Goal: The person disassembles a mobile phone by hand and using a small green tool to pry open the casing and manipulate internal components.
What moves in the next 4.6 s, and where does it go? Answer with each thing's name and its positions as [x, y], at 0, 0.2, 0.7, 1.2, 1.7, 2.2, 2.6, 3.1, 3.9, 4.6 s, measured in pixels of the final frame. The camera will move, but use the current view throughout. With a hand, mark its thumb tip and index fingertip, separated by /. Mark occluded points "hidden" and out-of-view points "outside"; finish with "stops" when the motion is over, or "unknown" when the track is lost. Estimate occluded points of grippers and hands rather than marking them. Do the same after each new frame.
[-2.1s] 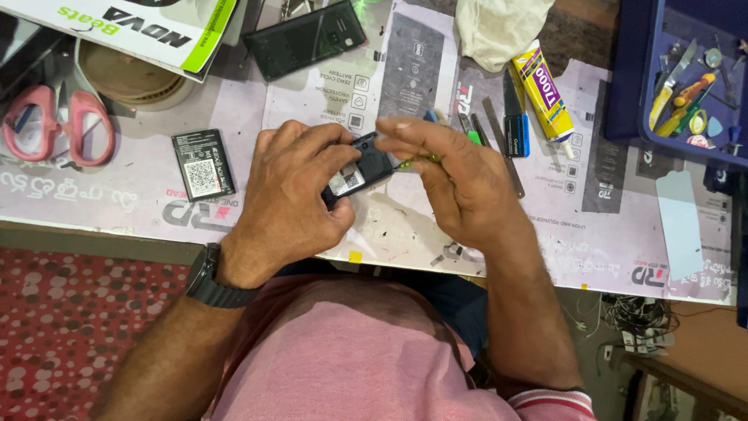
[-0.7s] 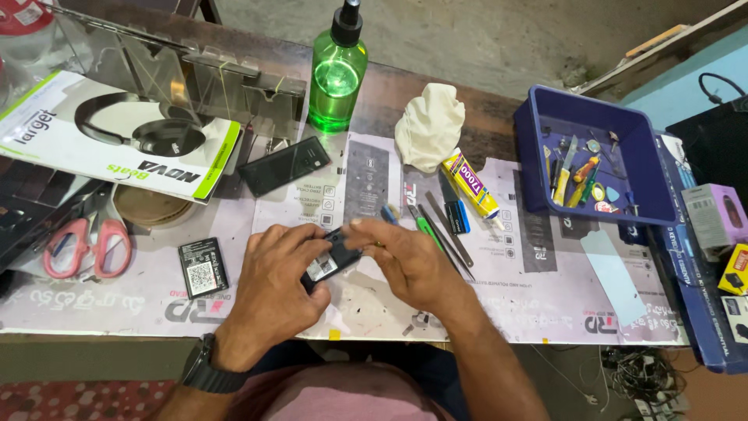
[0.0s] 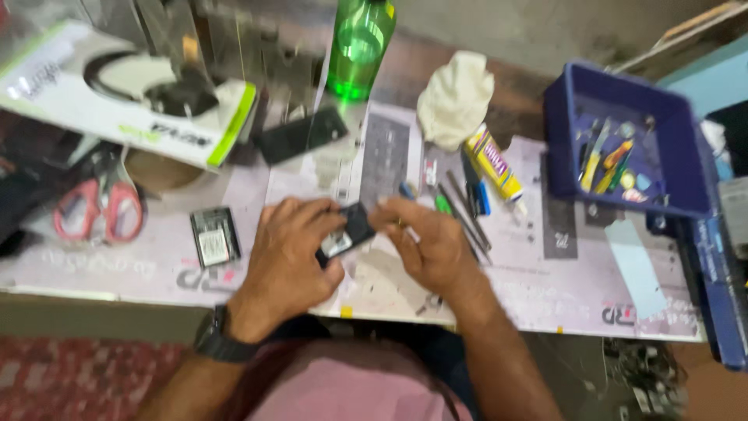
small green screwdriver: [397, 223] [403, 217] [434, 205] [439, 158] [438, 145] [422, 186] [431, 148] [405, 156] [442, 137] [430, 149]
left hand: [336, 260]/[342, 221] [335, 259]/[341, 222] [332, 254]/[341, 217] [334, 256]/[340, 216] [334, 247]/[332, 214] [335, 233]/[326, 224] stops
right hand: [384, 226]/[386, 201] [392, 222]/[395, 196] [425, 205]/[444, 179] [433, 153]/[449, 131] [433, 137]/[448, 113] [423, 179]/[442, 157] [421, 152]/[421, 139] [399, 162]/[403, 160] [420, 140]/[428, 142] [431, 137]/[446, 122]

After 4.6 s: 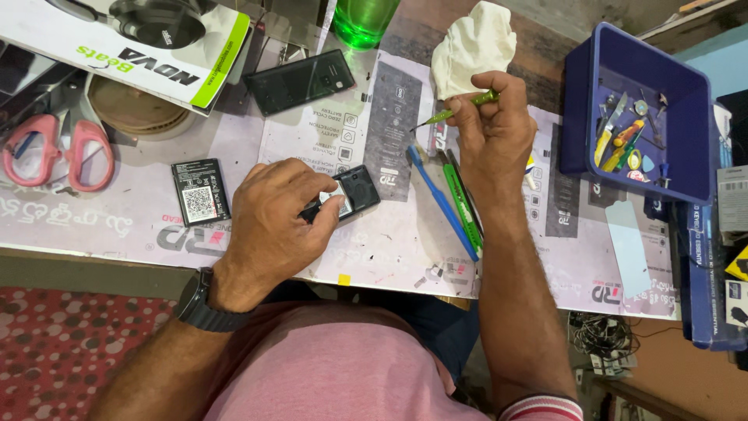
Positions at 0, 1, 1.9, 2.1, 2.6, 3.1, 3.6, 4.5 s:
small green screwdriver: [453, 111] [452, 130] [407, 165] [404, 166] [403, 165] [400, 168] [399, 171] [423, 150]
left hand: [337, 201]/[330, 190] [337, 199]/[333, 190] [344, 210]/[334, 191] [343, 209]/[334, 193] [340, 208]/[335, 195] [338, 205]/[333, 203] [338, 204]/[329, 200] [343, 222]/[341, 179]
right hand: [457, 96]/[477, 81] [453, 116]/[475, 97] [415, 154]/[436, 135] [411, 156]/[433, 134] [409, 156]/[430, 131] [404, 158]/[426, 139] [394, 168]/[424, 142] [423, 141]/[451, 119]

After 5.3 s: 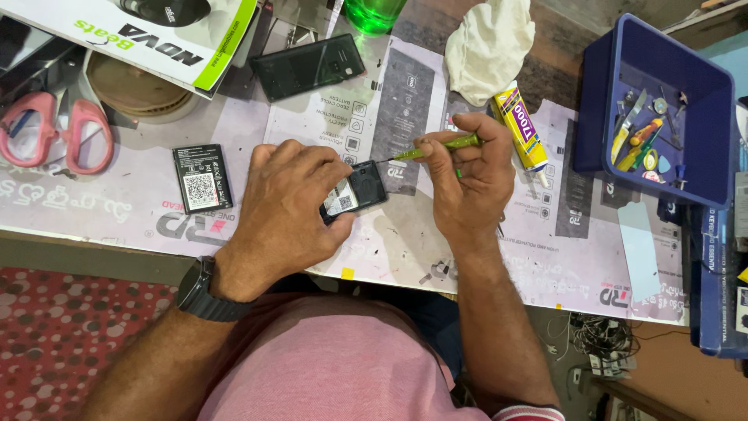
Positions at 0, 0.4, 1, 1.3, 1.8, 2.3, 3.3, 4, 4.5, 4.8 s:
small green screwdriver: [432, 149] [429, 149] [423, 149] [409, 154] [407, 157] [404, 159] stops
right hand: [429, 144]/[459, 122] [424, 144]/[453, 122] [415, 146]/[445, 120] [400, 153]/[424, 120] [403, 156]/[416, 109] [393, 160]/[406, 124] [397, 157]/[404, 120] [387, 163]/[405, 120] [394, 163]/[402, 121] [396, 162]/[398, 117]

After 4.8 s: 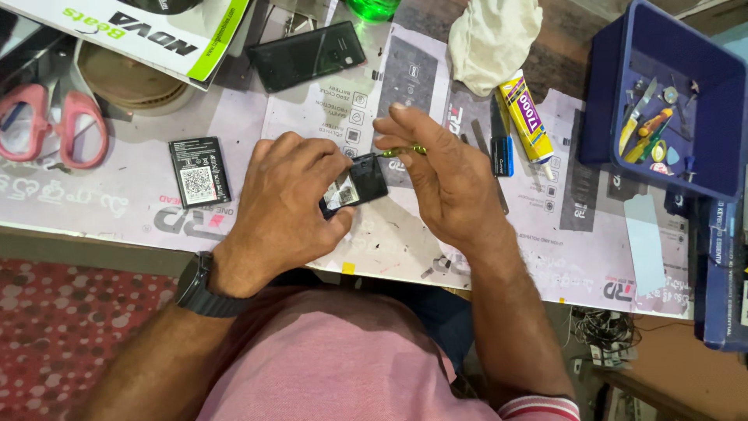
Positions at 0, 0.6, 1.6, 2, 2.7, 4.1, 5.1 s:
small green screwdriver: [402, 151] [397, 147] [414, 141] [414, 142] [419, 140] [408, 140] [409, 141]
right hand: [399, 154]/[402, 107] [399, 146]/[409, 120] [413, 136]/[423, 107] [414, 138]/[420, 106] [426, 138]/[433, 96] [405, 137]/[412, 100] [405, 137]/[416, 104]

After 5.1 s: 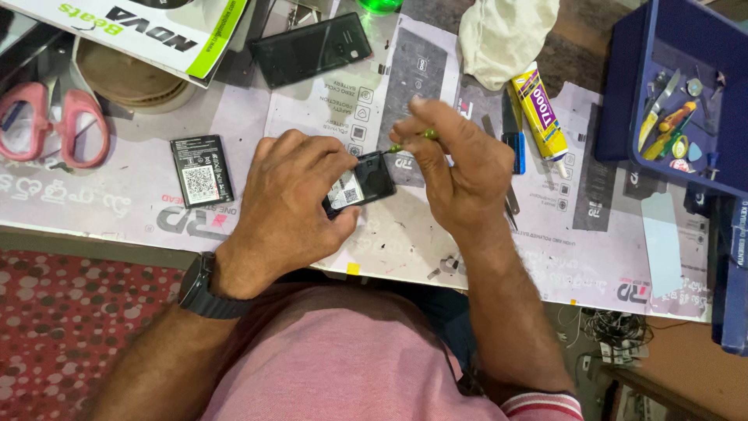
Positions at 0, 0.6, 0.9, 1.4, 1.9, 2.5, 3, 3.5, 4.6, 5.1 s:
small green screwdriver: [411, 141] [412, 148] [535, 110] [533, 154] [489, 184] [472, 156] [463, 163] [449, 166] [425, 166] [423, 168]
left hand: [354, 211]/[354, 163] [351, 212]/[354, 165] [348, 214]/[349, 169] [352, 210]/[349, 166] [351, 207]/[349, 163] [356, 204]/[350, 157] [353, 205]/[351, 158] [357, 202]/[356, 171] [350, 201]/[346, 195] [353, 200]/[346, 195]
right hand: [408, 137]/[418, 103] [398, 148]/[413, 116] [541, 102]/[601, 60] [514, 156]/[524, 130] [460, 179]/[466, 179] [464, 155]/[509, 130] [454, 146]/[503, 115] [450, 158]/[500, 131] [429, 160]/[476, 137] [426, 160]/[474, 139]

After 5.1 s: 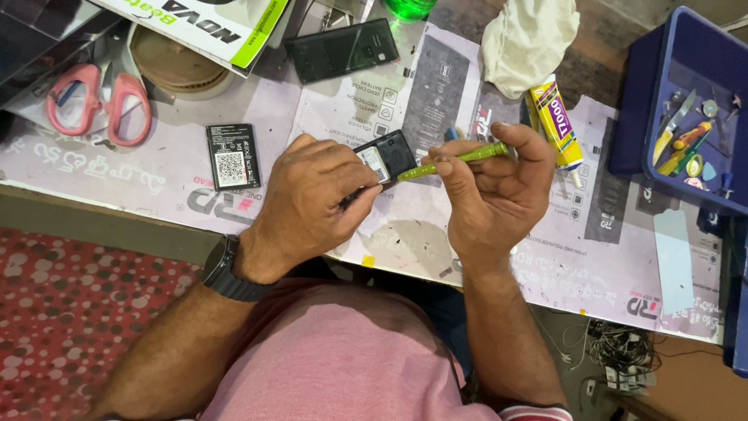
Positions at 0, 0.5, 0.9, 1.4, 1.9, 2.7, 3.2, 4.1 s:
small green screwdriver: [445, 164] [436, 171] [437, 172] [437, 172] [436, 171] [453, 172] [451, 195] [420, 211]
left hand: [378, 191]/[372, 185] [376, 187]/[372, 184] [375, 186]/[368, 184] [376, 187]/[366, 185] [375, 187]/[363, 185] [362, 188]/[354, 158] [349, 175]/[360, 159] [358, 218]/[372, 164]
right hand: [449, 156]/[495, 137] [430, 171]/[482, 140] [426, 174]/[480, 143] [428, 170]/[480, 140] [424, 170]/[474, 142] [446, 169]/[497, 147] [454, 194]/[502, 176] [414, 209]/[454, 191]

